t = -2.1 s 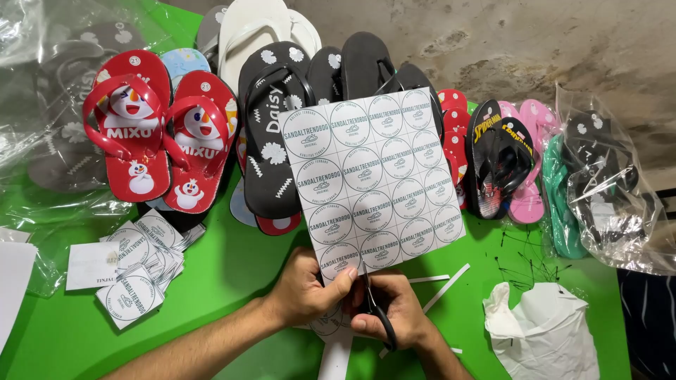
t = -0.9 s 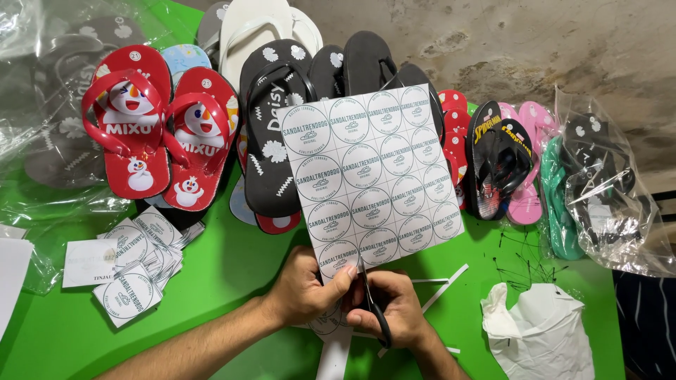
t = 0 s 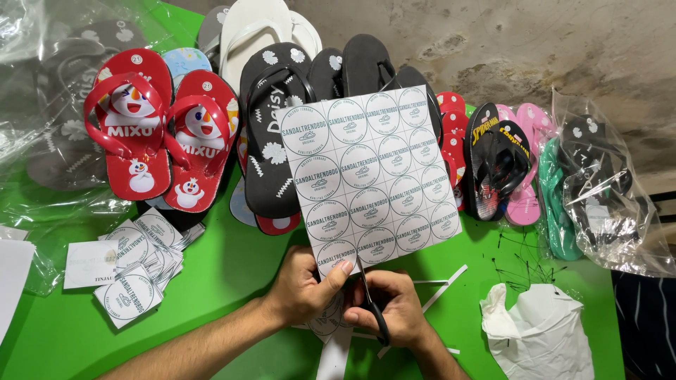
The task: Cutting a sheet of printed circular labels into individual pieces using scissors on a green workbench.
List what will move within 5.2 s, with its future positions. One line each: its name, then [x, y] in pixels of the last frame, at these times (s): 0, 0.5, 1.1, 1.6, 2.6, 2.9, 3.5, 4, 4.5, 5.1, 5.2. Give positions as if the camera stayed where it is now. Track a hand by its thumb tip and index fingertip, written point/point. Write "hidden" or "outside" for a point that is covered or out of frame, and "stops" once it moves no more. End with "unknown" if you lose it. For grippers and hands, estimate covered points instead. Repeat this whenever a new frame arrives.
sheet of printed circular labels: [369, 180] [375, 186] [374, 187] [374, 188] [374, 188] [374, 184] [379, 189] [379, 188] [378, 189] [381, 194] [382, 194]
left hand: [349, 263]/[355, 274] [357, 270]/[355, 292] [357, 269]/[355, 290] [354, 268]/[352, 285] [353, 271]/[356, 285] [351, 267]/[346, 291] [355, 272]/[346, 296] stops
right hand: [343, 314]/[360, 307] [353, 319]/[364, 308] [354, 319]/[353, 292] [347, 315]/[354, 283] [353, 314]/[372, 293] [353, 314]/[372, 294] [355, 312]/[358, 273] [353, 312]/[370, 291] [352, 312]/[374, 293] [356, 310]/[354, 271] [355, 310]/[355, 273]

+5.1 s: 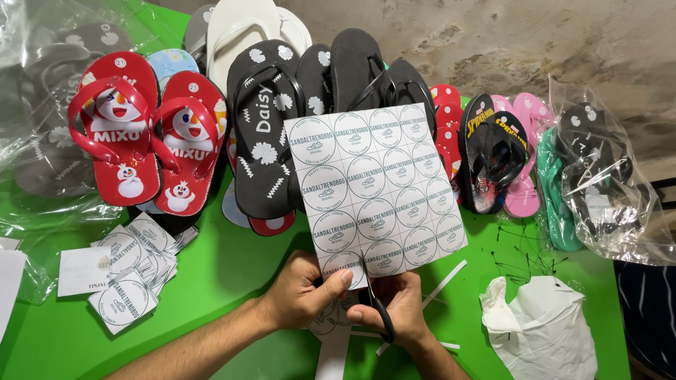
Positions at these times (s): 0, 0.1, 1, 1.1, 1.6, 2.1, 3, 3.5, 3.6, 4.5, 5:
sheet of printed circular labels: [374, 191] [374, 191] [374, 191] [374, 191] [374, 192] [374, 192] [349, 198] [288, 183] [297, 183] [282, 185] [279, 192]
black-handled scissors: [375, 303] [375, 303] [374, 302] [375, 302] [376, 301] [374, 302] [375, 304] [366, 315] stops
left hand: [350, 275]/[340, 298] [350, 274]/[340, 298] [351, 275]/[339, 300] [352, 276]/[340, 299] [351, 277]/[340, 299] [351, 277]/[331, 299] [334, 268]/[348, 260] [325, 257]/[314, 287] [328, 264]/[308, 299] [316, 264]/[345, 272] [336, 255]/[335, 279]
right hand: [350, 310]/[349, 270] [350, 310]/[350, 272] [348, 309]/[353, 276] [349, 309]/[352, 270] [354, 308]/[352, 267] [349, 307]/[353, 263] [354, 318]/[358, 239] [357, 343]/[341, 290] [358, 340]/[335, 273] [347, 340]/[340, 295] [344, 335]/[345, 288]

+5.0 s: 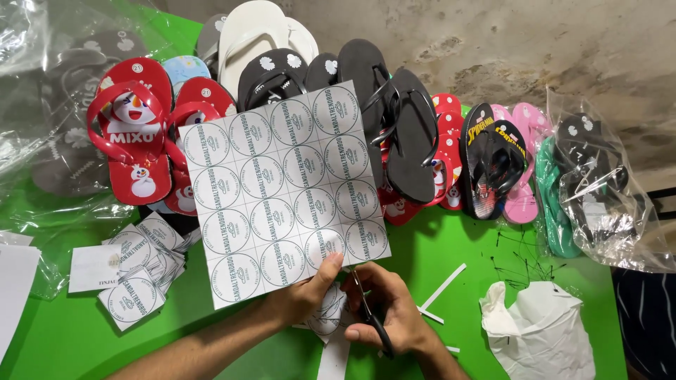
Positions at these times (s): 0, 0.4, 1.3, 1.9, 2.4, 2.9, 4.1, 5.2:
sheet of printed circular labels: [285, 193] [277, 201] [296, 207] [293, 206] [293, 207] [292, 207] [302, 207] [302, 206]
left hand: [340, 255]/[338, 279] [344, 261]/[349, 245] [350, 269]/[367, 235] [351, 268]/[366, 237] [349, 267]/[368, 241] [349, 265]/[369, 243] [354, 273]/[373, 244] [353, 271]/[372, 249]
right hand: [348, 332]/[348, 288] [347, 325]/[358, 262] [345, 323]/[358, 274] [344, 322]/[358, 277] [344, 322]/[360, 280] [341, 322]/[359, 278] [346, 319]/[360, 278] [342, 317]/[358, 276]

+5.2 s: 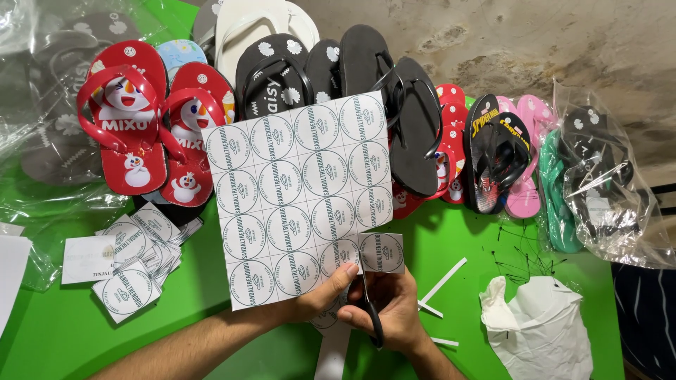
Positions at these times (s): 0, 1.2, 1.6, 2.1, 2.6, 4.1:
sheet of printed circular labels: [303, 199] [313, 199] [313, 199] [313, 199] [317, 202] [318, 203]
left hand: [354, 266]/[374, 244] [352, 266]/[371, 253] [352, 266]/[368, 242] [355, 268]/[379, 269] [355, 269]/[371, 242] [356, 273]/[369, 256]
right hand: [342, 312]/[359, 271] [346, 307]/[358, 262] [347, 307]/[362, 272] [346, 307]/[364, 285] [347, 307]/[356, 269] [349, 306]/[359, 266]

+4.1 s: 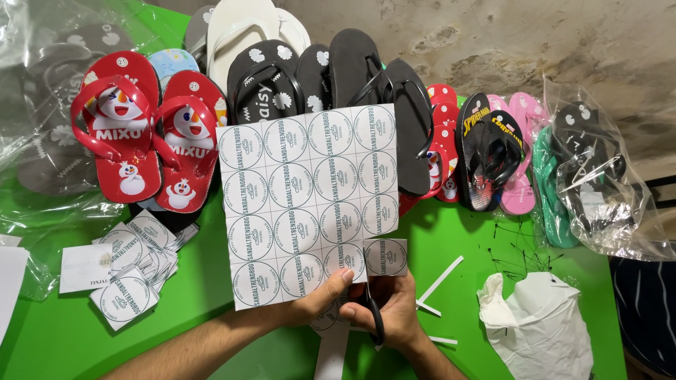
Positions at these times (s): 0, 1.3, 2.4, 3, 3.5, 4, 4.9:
black-handled scissors: [371, 302] [372, 303] [373, 303] [375, 304] [374, 303] [372, 302] [413, 306]
single square printed label: hidden [388, 262] [389, 263] [388, 262] [390, 263] [381, 262] [340, 310]
left hand: [350, 273]/[364, 256] [353, 280]/[376, 262] [354, 279]/[370, 251] [354, 278]/[368, 252] [353, 278]/[369, 261] [347, 271]/[359, 287] [324, 272]/[345, 280]
right hand: [344, 307]/[354, 266] [343, 305]/[356, 275] [346, 306]/[352, 268] [348, 306]/[356, 263] [346, 306]/[356, 279] [347, 309]/[360, 278] [422, 342]/[368, 260]

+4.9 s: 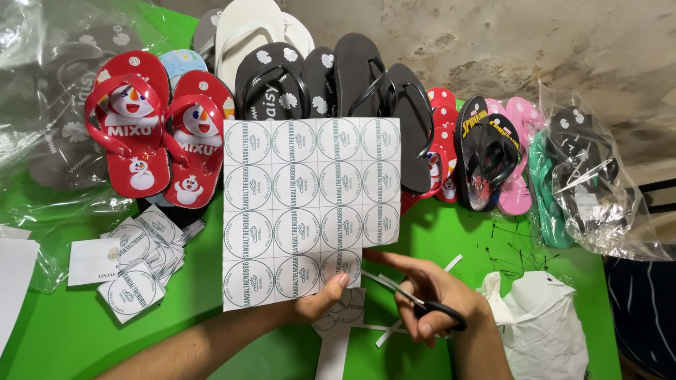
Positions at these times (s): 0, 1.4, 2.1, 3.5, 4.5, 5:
sheet of printed circular labels: [311, 211] [364, 161] [326, 172] [334, 182] stops
black-handled scissors: [416, 302] [434, 279] [390, 301] [375, 305] stops
left hand: [326, 272]/[346, 281] [352, 261]/[334, 272] [348, 250]/[317, 278] [355, 260]/[370, 249] [355, 259]/[371, 245] [347, 253]/[325, 282]
right hand: [426, 335]/[371, 258] [417, 289]/[412, 220] [363, 317]/[366, 272] [355, 321]/[358, 278] [355, 316]/[361, 259] [351, 315]/[360, 258]

